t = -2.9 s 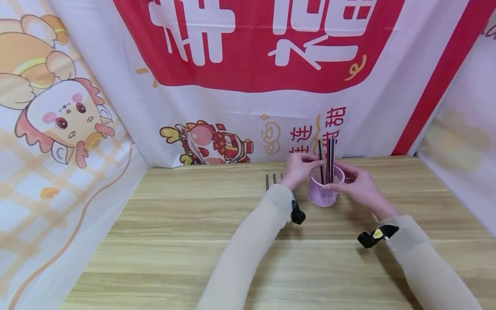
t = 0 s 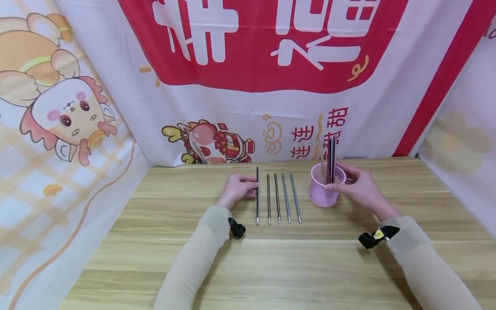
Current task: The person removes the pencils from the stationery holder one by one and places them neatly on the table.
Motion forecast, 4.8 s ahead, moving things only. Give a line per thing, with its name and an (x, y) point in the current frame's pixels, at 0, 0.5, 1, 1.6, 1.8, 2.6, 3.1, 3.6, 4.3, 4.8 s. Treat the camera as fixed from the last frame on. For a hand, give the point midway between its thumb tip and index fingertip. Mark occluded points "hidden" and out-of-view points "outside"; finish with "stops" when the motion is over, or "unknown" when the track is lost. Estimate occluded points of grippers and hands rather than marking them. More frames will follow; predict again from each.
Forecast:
tan wooden pencil: (322, 164) (322, 164) (322, 164) (322, 164) (322, 164) (322, 164) (322, 164) (322, 164) (317, 160) (312, 150)
left hand: (254, 182) (257, 185) (257, 186) (262, 173) (272, 167) (307, 155) (315, 155) (320, 159) (313, 151) (306, 140)

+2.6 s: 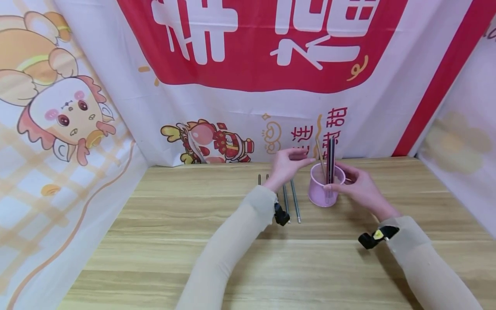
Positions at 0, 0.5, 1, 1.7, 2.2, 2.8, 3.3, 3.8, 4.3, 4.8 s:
tan wooden pencil: (322, 164) (322, 164) (322, 164) (317, 159) (311, 150) (285, 143) (261, 162) (251, 185) (250, 195) (250, 198)
left hand: (306, 155) (315, 155) (319, 159) (312, 151) (306, 140) (279, 133) (255, 148) (248, 168) (248, 182) (249, 185)

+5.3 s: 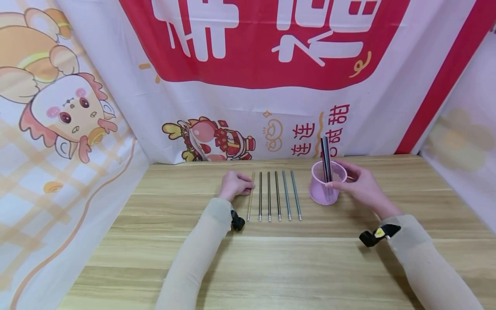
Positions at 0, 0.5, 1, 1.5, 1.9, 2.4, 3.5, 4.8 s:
left hand: (249, 183) (249, 183) (249, 169) (279, 162) (302, 157) (314, 151) (319, 158) (308, 142)

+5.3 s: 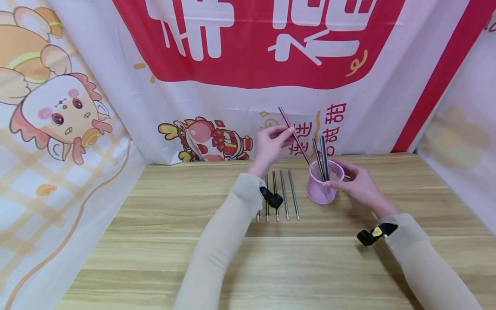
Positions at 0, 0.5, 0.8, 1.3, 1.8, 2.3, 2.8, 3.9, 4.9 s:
red pencil: (295, 137) (262, 149) (244, 161) (235, 182) (235, 193) stops
left hand: (289, 128) (257, 140) (238, 150) (233, 165) (235, 179) (237, 183) (238, 183) (241, 172) (303, 154)

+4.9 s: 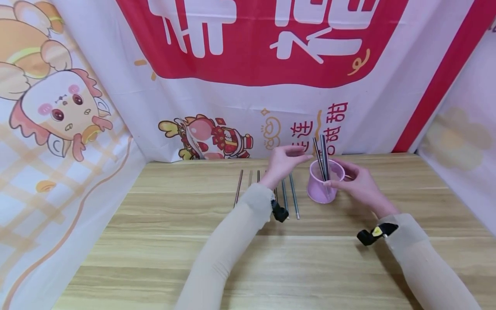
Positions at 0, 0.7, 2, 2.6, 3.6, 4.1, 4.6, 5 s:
black pencil with white markings: (318, 158) (319, 160) (317, 155) (313, 148) (265, 149) (230, 167) (224, 184) (224, 190)
left hand: (304, 152) (314, 156) (312, 147) (308, 139) (257, 137) (228, 153) (224, 166) (225, 174)

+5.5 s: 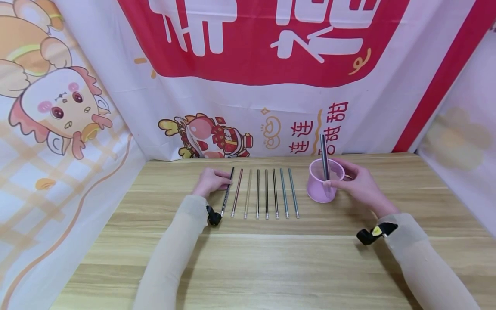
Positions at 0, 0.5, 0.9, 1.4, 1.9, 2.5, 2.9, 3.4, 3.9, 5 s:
teal pencil: (323, 158) (323, 158) (323, 158) (323, 158) (323, 158) (323, 158) (323, 158) (323, 158) (323, 158) (316, 146)
left hand: (228, 179) (228, 179) (228, 179) (227, 175) (250, 163) (295, 161) (307, 151) (317, 151) (320, 157) (311, 140)

